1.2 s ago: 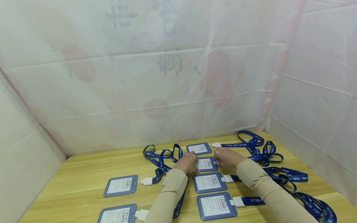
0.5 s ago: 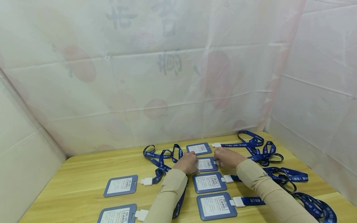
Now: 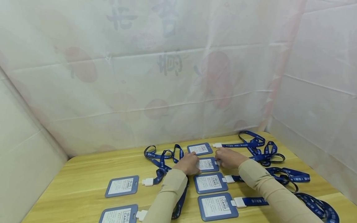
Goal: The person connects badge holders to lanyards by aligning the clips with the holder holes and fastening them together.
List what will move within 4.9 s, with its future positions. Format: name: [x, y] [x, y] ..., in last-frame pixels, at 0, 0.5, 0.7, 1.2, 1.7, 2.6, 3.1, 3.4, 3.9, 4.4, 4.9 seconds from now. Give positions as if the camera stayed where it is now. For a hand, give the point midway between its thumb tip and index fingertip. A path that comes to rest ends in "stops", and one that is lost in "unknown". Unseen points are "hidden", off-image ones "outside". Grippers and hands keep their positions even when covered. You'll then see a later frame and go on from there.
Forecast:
left hand: [203, 170] [202, 170] [203, 170] [202, 169] [203, 170] [200, 157] [198, 154] [197, 153] [196, 152] [195, 149] [198, 151]
right hand: [221, 164] [221, 165] [222, 166] [222, 166] [222, 166] [221, 160] [220, 158] [220, 156] [221, 154] [221, 150] [224, 148]

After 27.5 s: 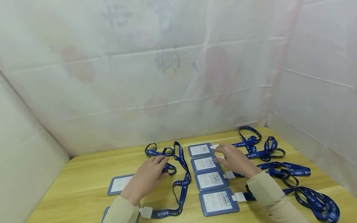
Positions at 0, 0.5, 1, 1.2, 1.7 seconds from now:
left hand: [170, 167] [156, 185] [141, 193] [137, 192] [134, 200]
right hand: [217, 158] [225, 164] [228, 166] [228, 165] [204, 167]

